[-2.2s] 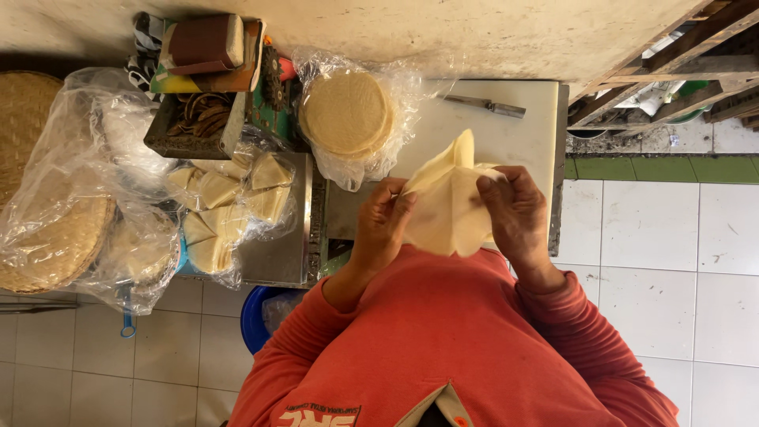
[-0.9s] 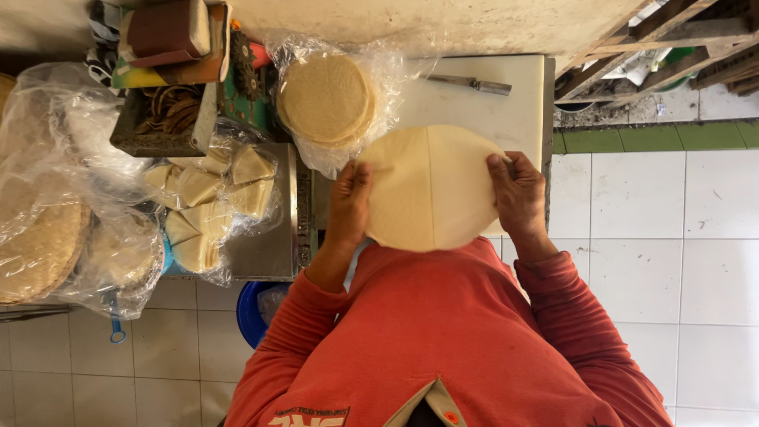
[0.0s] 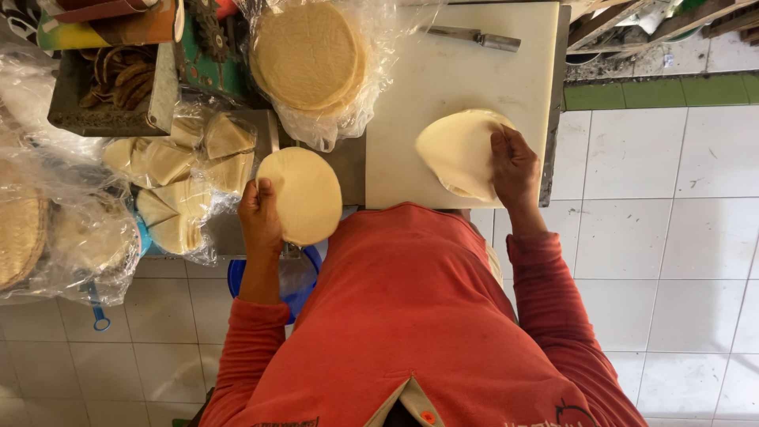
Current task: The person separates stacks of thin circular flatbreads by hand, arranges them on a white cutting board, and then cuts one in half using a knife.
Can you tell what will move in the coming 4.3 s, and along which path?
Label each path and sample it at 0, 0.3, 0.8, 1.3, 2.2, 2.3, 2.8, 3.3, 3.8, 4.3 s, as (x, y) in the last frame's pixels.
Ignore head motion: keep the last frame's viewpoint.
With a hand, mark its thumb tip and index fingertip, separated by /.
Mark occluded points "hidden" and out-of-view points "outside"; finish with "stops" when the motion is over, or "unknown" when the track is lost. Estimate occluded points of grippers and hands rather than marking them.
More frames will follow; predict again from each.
small bunch of thin round flatbreads: (300, 196) (282, 192) (305, 193) (303, 191) (294, 190) (295, 191) (293, 190) (304, 183) (345, 168) (358, 179)
thin round flatbread: (460, 152) (476, 147) (478, 147) (480, 144) (477, 146) stops
left hand: (266, 181)/(278, 187) (270, 181)/(279, 192) (278, 179)/(288, 185) (276, 177)/(286, 188) (274, 176)/(287, 183) (274, 176)/(287, 183) (274, 175)/(286, 180) (285, 170)/(296, 177) (332, 160)/(352, 162) (360, 195)/(368, 184)
right hand: (496, 138)/(496, 130) (506, 137)/(508, 127) (509, 141)/(525, 123) (504, 155)/(525, 124) (512, 142)/(523, 126) (513, 142)/(524, 126) (503, 150)/(531, 131) (463, 157)/(482, 131) (368, 198)/(360, 173) (382, 200)/(368, 185)

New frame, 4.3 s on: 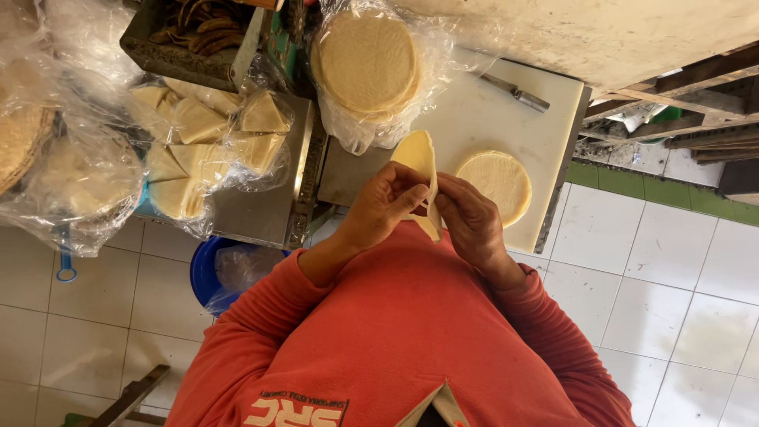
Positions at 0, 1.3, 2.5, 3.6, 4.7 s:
small bunch of thin round flatbreads: (421, 172) (435, 178) (463, 176) (450, 183) (442, 183)
left hand: (420, 187)/(424, 180) (439, 193)/(440, 196) (469, 222)/(464, 212) (441, 191)/(450, 186) (431, 166)/(447, 174)
right hand: (439, 197)/(431, 179) (443, 205)/(435, 186) (480, 203)/(473, 201) (466, 196)/(468, 182) (492, 169)/(472, 168)

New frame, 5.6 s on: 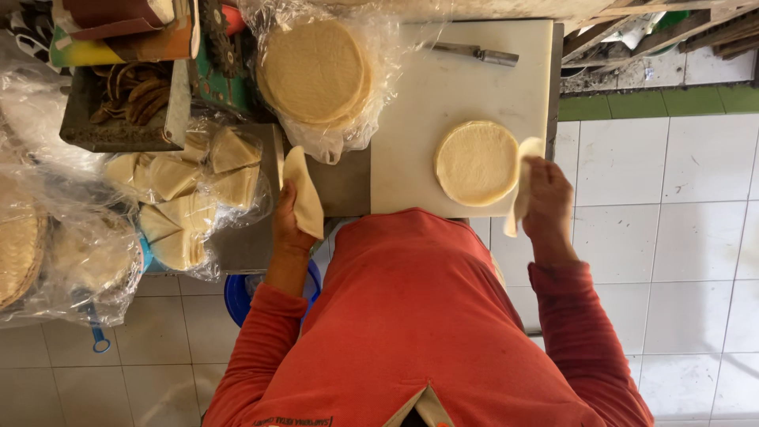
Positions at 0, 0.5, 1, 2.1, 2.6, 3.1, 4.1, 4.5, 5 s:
small bunch of thin round flatbreads: (304, 192) (317, 202) (322, 202) (314, 193) (312, 193) (316, 190) (391, 182) stops
thin round flatbread: (523, 184) (473, 149) (481, 152) (485, 157) (478, 159) stops
left hand: (285, 179)/(301, 168) (286, 194)/(300, 180) (291, 193)/(303, 179) (290, 182)/(302, 170) (287, 184)/(302, 173) (294, 179)/(309, 170) (391, 199)/(385, 159) (402, 202)/(389, 163) (416, 216)/(407, 183)
right hand: (537, 159)/(524, 160) (515, 134)/(505, 134) (504, 166)/(524, 142) (510, 177)/(518, 164) (514, 176)/(531, 162) (504, 172)/(520, 160) (401, 201)/(396, 189) (410, 204)/(401, 198) (427, 201)/(418, 201)

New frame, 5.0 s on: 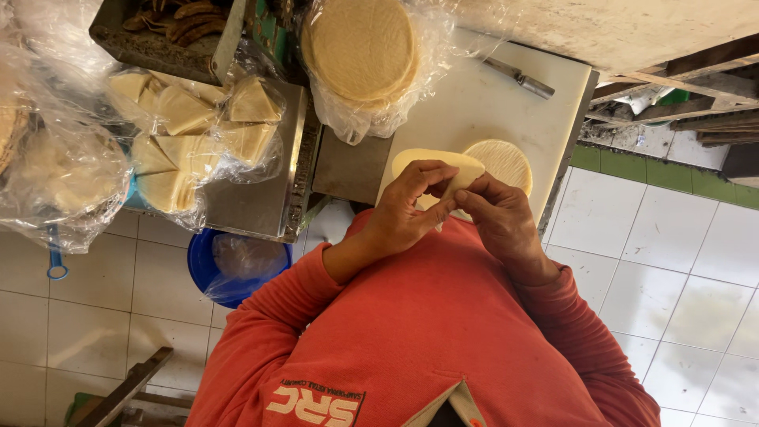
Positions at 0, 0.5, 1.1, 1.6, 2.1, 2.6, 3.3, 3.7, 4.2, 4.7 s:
small bunch of thin round flatbreads: (439, 173) (450, 175) (468, 157) (476, 170) (474, 189) (479, 168) (437, 169) (460, 183) (461, 182) (459, 169)
left hand: (452, 207)/(455, 172) (450, 232)/(468, 214) (449, 195)/(464, 157) (460, 216)/(476, 177) (438, 224)/(467, 212) (450, 204)/(454, 187) (435, 187)/(442, 156) (450, 202)/(452, 202) (452, 212)/(458, 214) (462, 214)/(464, 205)
right hand: (465, 195)/(455, 194) (481, 173)/(468, 174) (458, 200)/(452, 198) (482, 198)/(463, 199) (491, 197)/(463, 192) (438, 225)/(434, 211) (443, 214)/(461, 201) (472, 190)/(478, 181) (477, 193)/(480, 186) (462, 215)/(471, 202)

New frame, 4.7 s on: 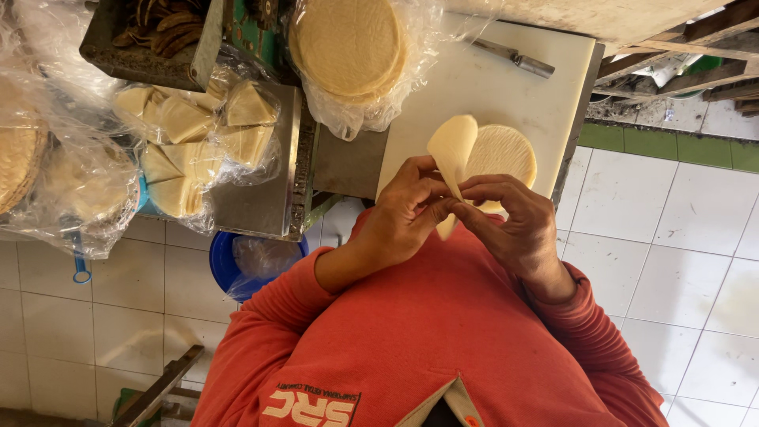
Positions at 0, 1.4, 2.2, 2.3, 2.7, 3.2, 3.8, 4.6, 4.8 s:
small bunch of thin round flatbreads: (452, 160) (459, 193) (456, 178) (459, 179) (464, 159) (464, 193) (458, 186) (455, 185) (445, 188)
left hand: (457, 206)/(459, 197) (455, 196)/(459, 168) (446, 167)/(457, 160) (449, 163)/(460, 160) (463, 169)/(469, 169) (461, 157)/(470, 160) (439, 150)/(451, 156) (450, 158)/(459, 161) (437, 154)/(444, 159)
right hand: (457, 207)/(466, 193) (475, 184)/(472, 177) (467, 195)/(467, 187) (472, 191)/(471, 183) (482, 173)/(479, 164) (491, 174)/(483, 171) (519, 161)/(504, 157) (528, 154)/(508, 156) (530, 158)/(510, 163)

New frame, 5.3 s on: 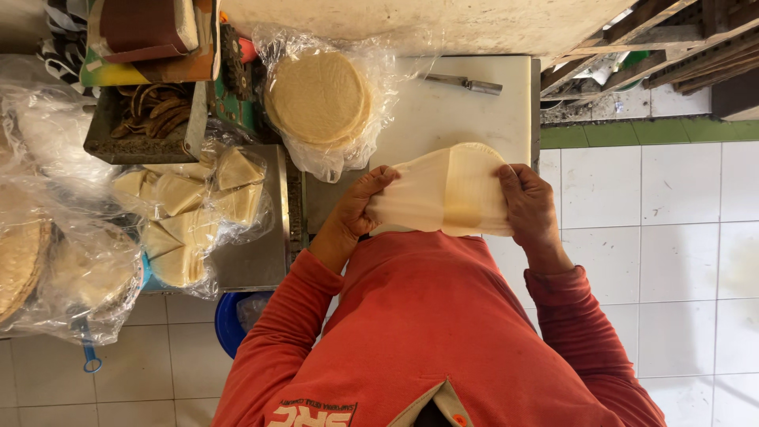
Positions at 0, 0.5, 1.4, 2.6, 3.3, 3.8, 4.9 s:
small bunch of thin round flatbreads: (414, 195) (415, 205) (419, 203) (320, 212) (328, 201) (327, 200) (319, 219)
thin round flatbread: (478, 193) (482, 204) (472, 210) (477, 165) (479, 167) (479, 168) (473, 172)
left hand: (387, 172)/(394, 174) (393, 191)/(406, 199) (417, 187)/(420, 179) (307, 202)/(308, 201) (312, 192)/(312, 194) (308, 191)/(309, 190) (304, 211)/(305, 209)
right hand: (503, 169)/(492, 177) (508, 179)/(501, 184) (496, 187)/(491, 189) (499, 149)/(499, 147) (495, 171)/(521, 143) (503, 176)/(516, 150) (474, 140)/(473, 137)

